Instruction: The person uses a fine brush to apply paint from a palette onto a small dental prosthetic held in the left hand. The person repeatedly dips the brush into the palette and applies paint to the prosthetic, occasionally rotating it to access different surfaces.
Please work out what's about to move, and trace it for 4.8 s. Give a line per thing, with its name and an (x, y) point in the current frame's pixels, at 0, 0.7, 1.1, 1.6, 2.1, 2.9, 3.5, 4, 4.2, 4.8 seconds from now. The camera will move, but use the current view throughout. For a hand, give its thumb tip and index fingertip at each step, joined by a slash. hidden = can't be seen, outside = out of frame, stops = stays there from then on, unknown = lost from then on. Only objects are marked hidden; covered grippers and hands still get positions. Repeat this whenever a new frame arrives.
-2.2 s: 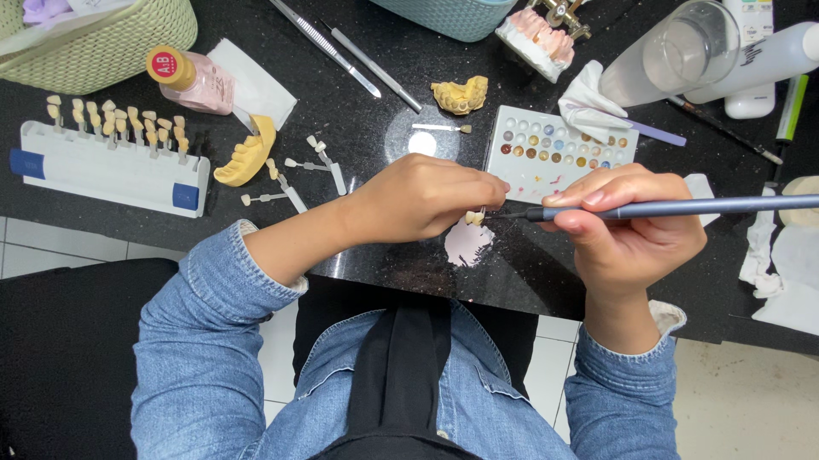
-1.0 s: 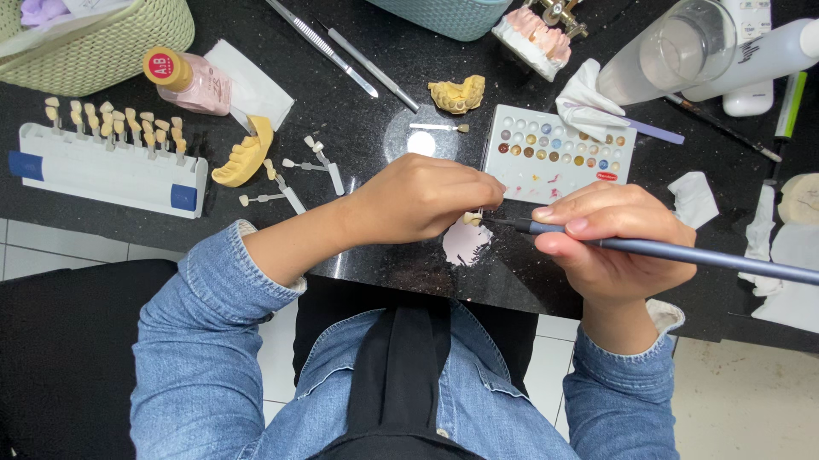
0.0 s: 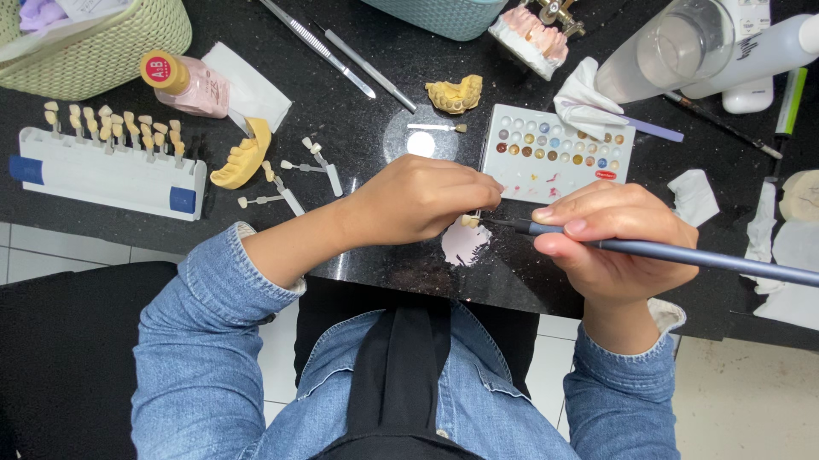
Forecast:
fine brush with blue-gray handle: (663, 252) (661, 253) (658, 250) (657, 246) (659, 245) (671, 234) (670, 233) (703, 211) (692, 203) (681, 226)
small ivory dental prosthetic: (470, 221) (469, 219) (470, 219) (469, 220) (469, 221) (468, 217) (466, 214) (454, 188) (445, 174) (424, 138)
left hand: (466, 206)/(487, 202) (467, 208)/(486, 202) (467, 208)/(486, 202) (467, 204)/(488, 200) (468, 206)/(487, 203) (467, 205)/(485, 200) (467, 203)/(484, 197) (464, 184)/(494, 174) (480, 171)/(495, 167) (488, 137)/(499, 132)
right hand: (536, 230)/(579, 222) (536, 234)/(575, 224) (533, 233)/(573, 222) (535, 226)/(572, 219) (534, 225)/(574, 219) (548, 220)/(584, 216) (543, 221)/(583, 214) (608, 192)/(646, 185) (615, 175)/(654, 174) (677, 206)/(645, 191)

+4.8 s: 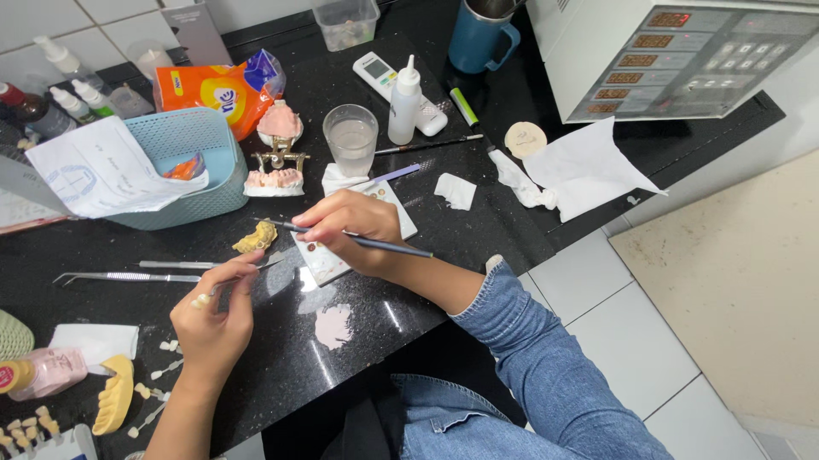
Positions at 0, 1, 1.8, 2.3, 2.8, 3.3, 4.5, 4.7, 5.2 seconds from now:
fine brush with blue-gray handle: (346, 238) (342, 244) (328, 239) (353, 225) stops
small ivory dental prosthetic: (201, 302) (183, 296) (176, 283) (192, 290) stops
left hand: (251, 272)/(250, 265) (238, 264)/(237, 259) (234, 257)/(236, 253) (245, 270)/(246, 262) stops
right hand: (319, 233)/(314, 237) (305, 246)/(303, 243) (295, 247)/(297, 239) (320, 210)/(318, 219) (314, 213)/(315, 218) (311, 220)/(320, 224) (300, 223)/(310, 226) (304, 225)/(312, 226) (305, 228)/(317, 230)

